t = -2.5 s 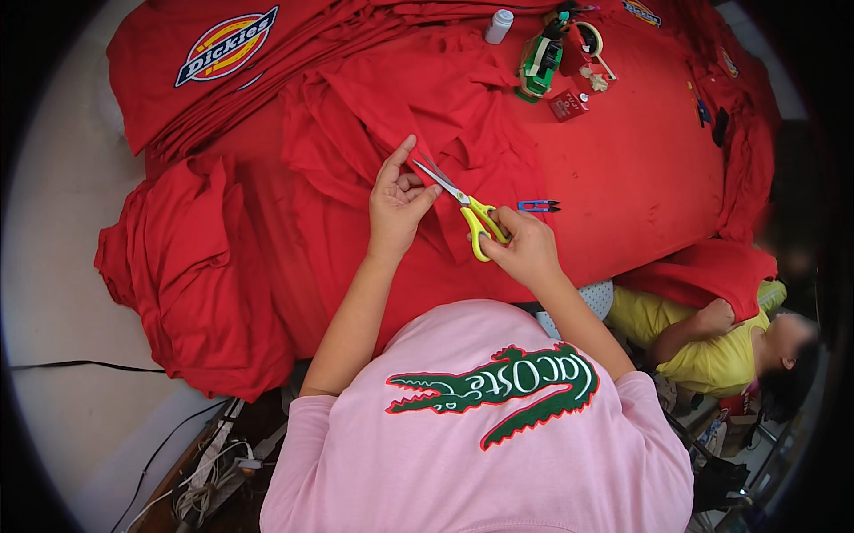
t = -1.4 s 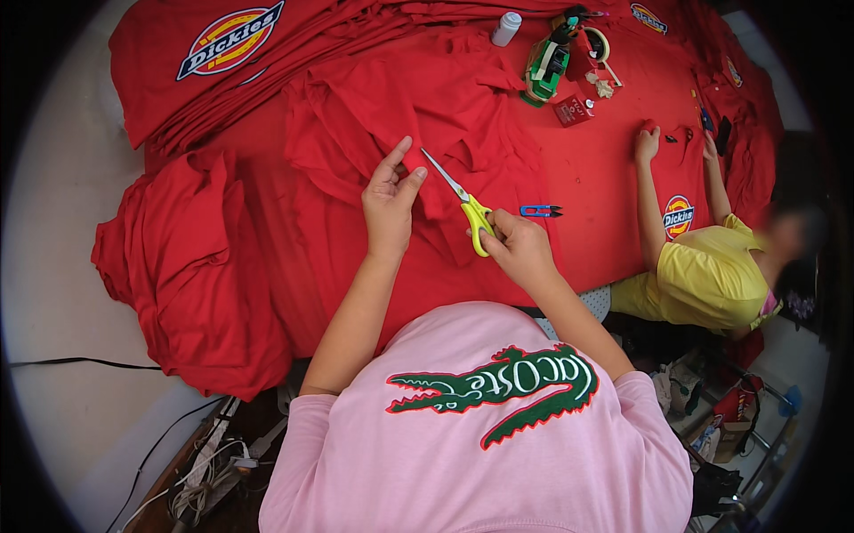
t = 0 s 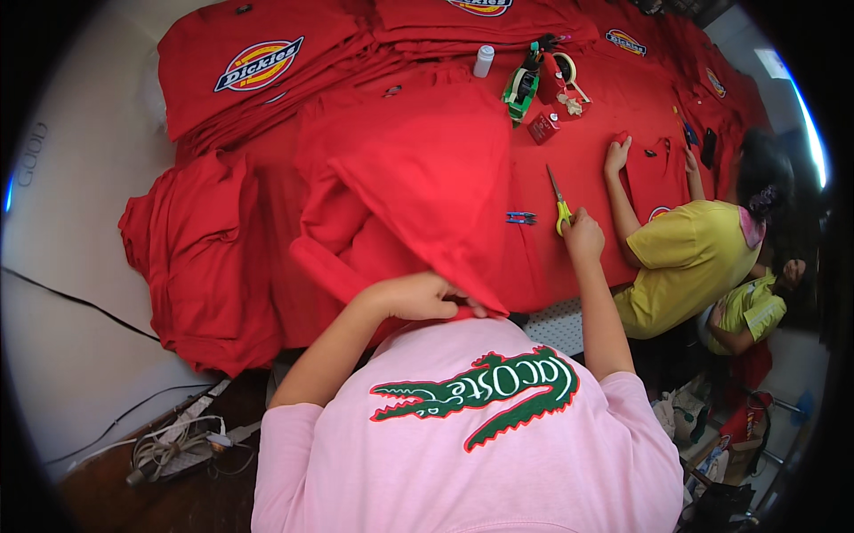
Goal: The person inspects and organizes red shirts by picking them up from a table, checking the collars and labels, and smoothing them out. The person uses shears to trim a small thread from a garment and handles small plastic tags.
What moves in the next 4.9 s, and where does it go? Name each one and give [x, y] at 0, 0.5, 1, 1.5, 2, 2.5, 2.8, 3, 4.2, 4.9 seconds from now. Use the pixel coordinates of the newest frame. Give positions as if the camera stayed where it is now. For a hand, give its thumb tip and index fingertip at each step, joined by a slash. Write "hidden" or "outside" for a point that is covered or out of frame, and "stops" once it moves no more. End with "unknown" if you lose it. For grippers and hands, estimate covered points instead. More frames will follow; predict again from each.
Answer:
red Dickies tank top: [407, 200] [391, 258] [422, 265] [425, 296] [415, 346] [519, 411] [495, 407] [571, 526] [402, 212] [402, 223]
left hand: [450, 310]/[478, 307] [411, 329]/[415, 314] [369, 239]/[376, 225] [367, 318]/[356, 258] [376, 304]/[382, 283] [389, 426]/[414, 316] [261, 402]/[279, 352] outside/[219, 508] [347, 358]/[341, 340] [374, 261]/[360, 233]
right hand: [564, 222]/[576, 219] [425, 265]/[436, 248] [454, 310]/[436, 204] [475, 234]/[458, 232] [549, 371]/[495, 323] [567, 391]/[535, 345] [624, 403]/[635, 356] [734, 412]/[756, 371] [539, 323]/[536, 290] [380, 281]/[368, 245]

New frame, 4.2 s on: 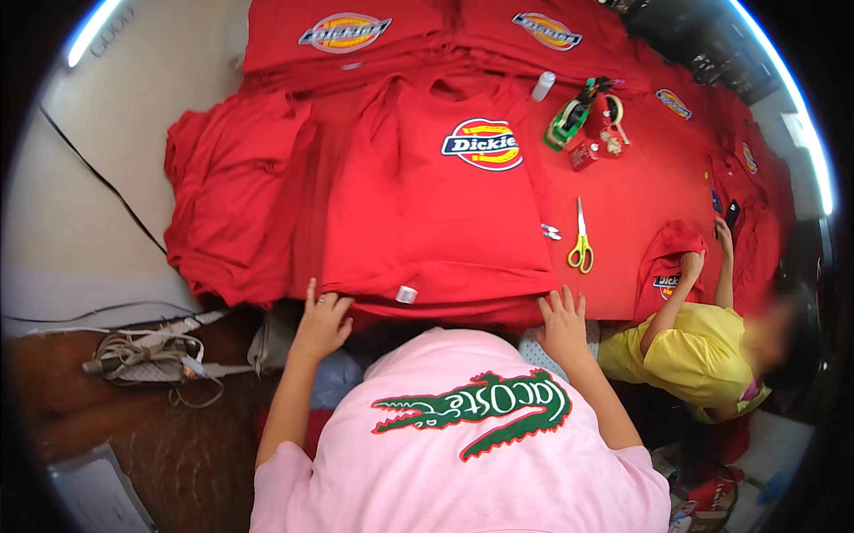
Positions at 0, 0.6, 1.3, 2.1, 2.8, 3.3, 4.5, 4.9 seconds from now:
blue thread snips: [550, 232] [550, 232] [550, 232] [550, 232] [550, 239] [508, 191] [431, 190] [437, 185]
red Dickies tank top: [440, 193] [438, 207] [437, 228] [439, 220] [440, 211] [442, 210] [438, 224] [437, 224]
left hand: [347, 319]/[347, 299] [399, 234]/[394, 204] [407, 351]/[404, 335] [378, 207]/[364, 186] [393, 197]/[393, 190] [409, 197]/[417, 191] [416, 192]/[425, 193] [416, 194]/[423, 193]
right hand: [541, 332]/[545, 299] [402, 252]/[400, 216] [466, 330]/[467, 318] [463, 207]/[467, 181] [558, 249]/[558, 237] [534, 202]/[533, 205] [435, 204]/[446, 192] [434, 198]/[446, 190]

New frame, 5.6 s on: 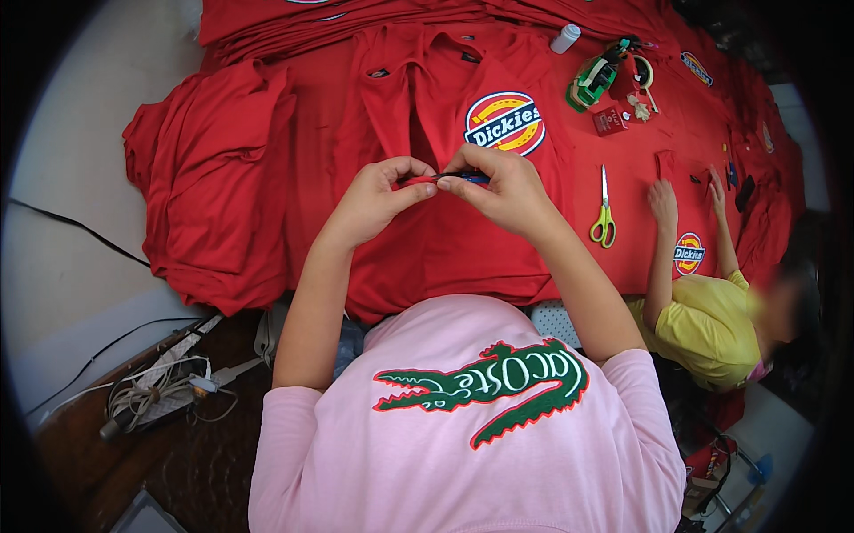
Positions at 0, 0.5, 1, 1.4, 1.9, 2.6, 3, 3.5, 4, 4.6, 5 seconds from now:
blue thread snips: [462, 177] [474, 182] [452, 184] [438, 129] [511, 84] [570, 55] [552, 188] [473, 237] hidden hidden hidden
red Dickies tank top: [451, 207] [454, 208] [446, 208] [445, 194] [455, 248] [441, 157] [448, 169] [442, 141] outside [563, 12] [467, 158]
left hand: [433, 187]/[435, 180] [439, 191]/[441, 183] [430, 190]/[433, 181] [437, 238]/[391, 219] [290, 381]/[290, 347] [482, 346]/[512, 311] [365, 238]/[354, 230] [347, 172]/[362, 159] unknown
right hand: [446, 185]/[458, 177] [454, 186]/[463, 181] [439, 191]/[444, 171] [440, 130]/[437, 121] [651, 29]/outside [551, 51]/[547, 52] [535, 178]/[539, 178] [466, 249]/[470, 231] unknown

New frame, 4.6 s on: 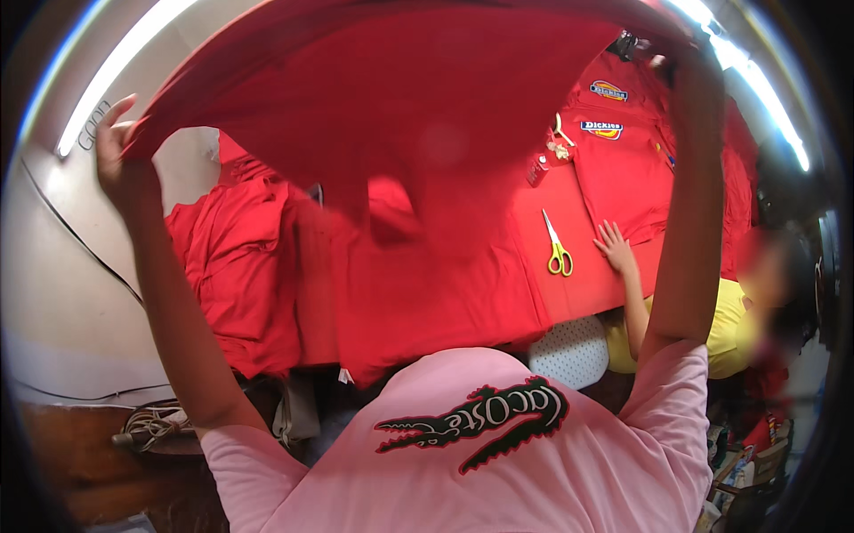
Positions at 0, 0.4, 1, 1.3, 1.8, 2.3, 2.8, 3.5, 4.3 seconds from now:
blue thread snips: hidden hidden hidden [466, 264] [441, 232] [441, 203] [509, 296] [540, 274] [540, 274]
red Dickies tank top: [414, 107] [411, 230] [414, 258] [416, 258] [411, 241] [420, 261] [422, 277] [426, 280] [605, 225]
left hand: [137, 126]/[127, 110] [289, 334]/[287, 319] [384, 322]/[389, 305] [402, 279]/[388, 246] [429, 263]/[419, 230] [412, 228]/[400, 198] [410, 381]/[404, 349] [413, 371]/[424, 375] [385, 228]/[374, 204]
right hand: [659, 52]/[653, 42] [565, 273]/[549, 259] [501, 273]/[490, 251] [471, 267]/[456, 242] [450, 234]/[438, 211] [449, 212]/[438, 192] [519, 298]/[502, 276] [475, 366]/[468, 351] [804, 280]/[816, 270]

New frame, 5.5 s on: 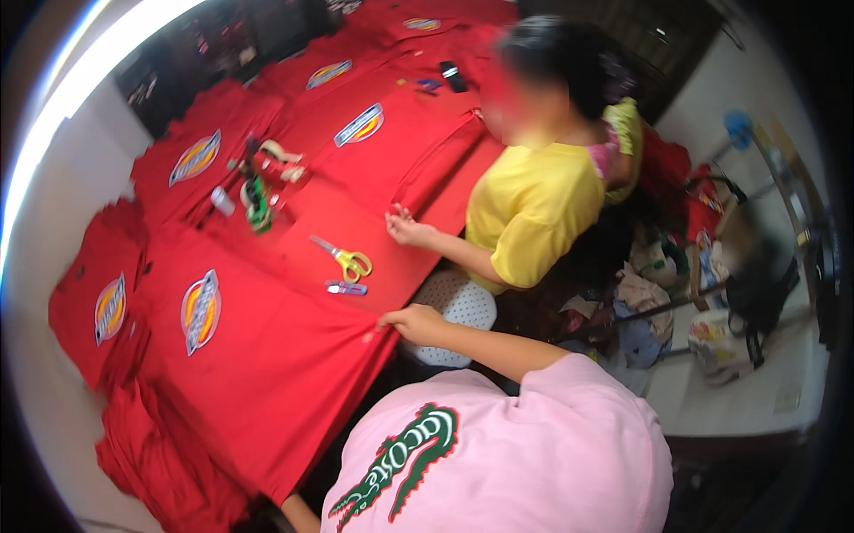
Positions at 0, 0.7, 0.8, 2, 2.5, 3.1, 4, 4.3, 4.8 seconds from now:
red Dickies tank top: [247, 353] [270, 356] [266, 364] [236, 338] [215, 343] [237, 346] [202, 340] [195, 344] [217, 369]
left hand: [302, 431]/[284, 422] [296, 463]/[295, 460] [241, 442]/[233, 438] [182, 349]/[192, 335] [134, 361]/[150, 334] [148, 354]/[173, 332] [107, 365]/[136, 329] [150, 378]/[168, 334] unknown
right hand: [393, 323]/[381, 326] [377, 308]/[378, 312] [333, 302]/[338, 298] [240, 252]/[248, 252] [243, 259]/[245, 271] [235, 224]/[228, 248] [208, 204]/[204, 215] [177, 301]/[183, 276] [214, 383]/[203, 339]

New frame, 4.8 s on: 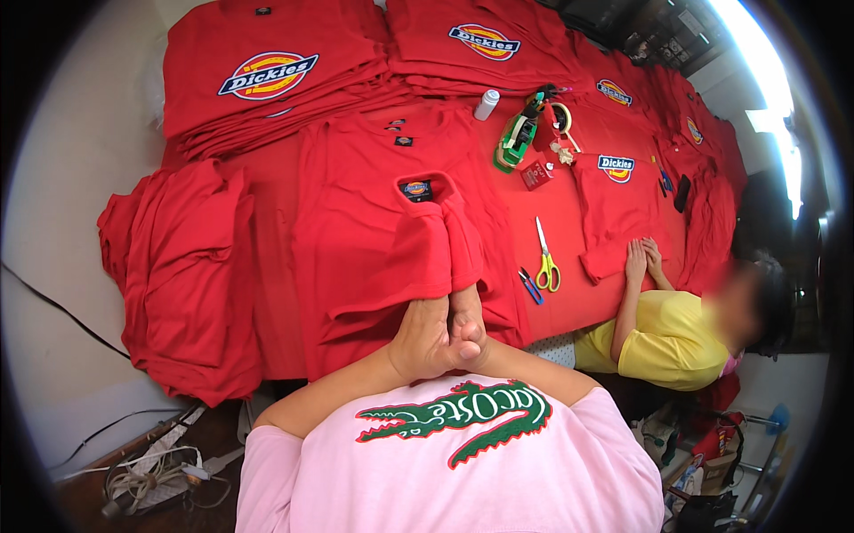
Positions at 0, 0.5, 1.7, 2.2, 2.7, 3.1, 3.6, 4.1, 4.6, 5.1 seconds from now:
blue thread snips: [531, 285] [531, 285] [434, 238] [465, 220] [532, 255] [533, 265] stops
red Dickies tank top: [414, 273] [419, 251] [410, 264] [418, 262] [410, 260] [406, 264] [411, 262] [420, 300] [465, 392] [440, 180]
right hand: [466, 323]/[436, 236] [457, 234]/[453, 199] [427, 252]/[427, 242] [460, 229]/[462, 232] [524, 261]/[534, 253] [470, 244]/[463, 233] [515, 287]/[515, 269] [567, 260]/[568, 245] [620, 340]/[630, 326] [672, 145]/[662, 116]

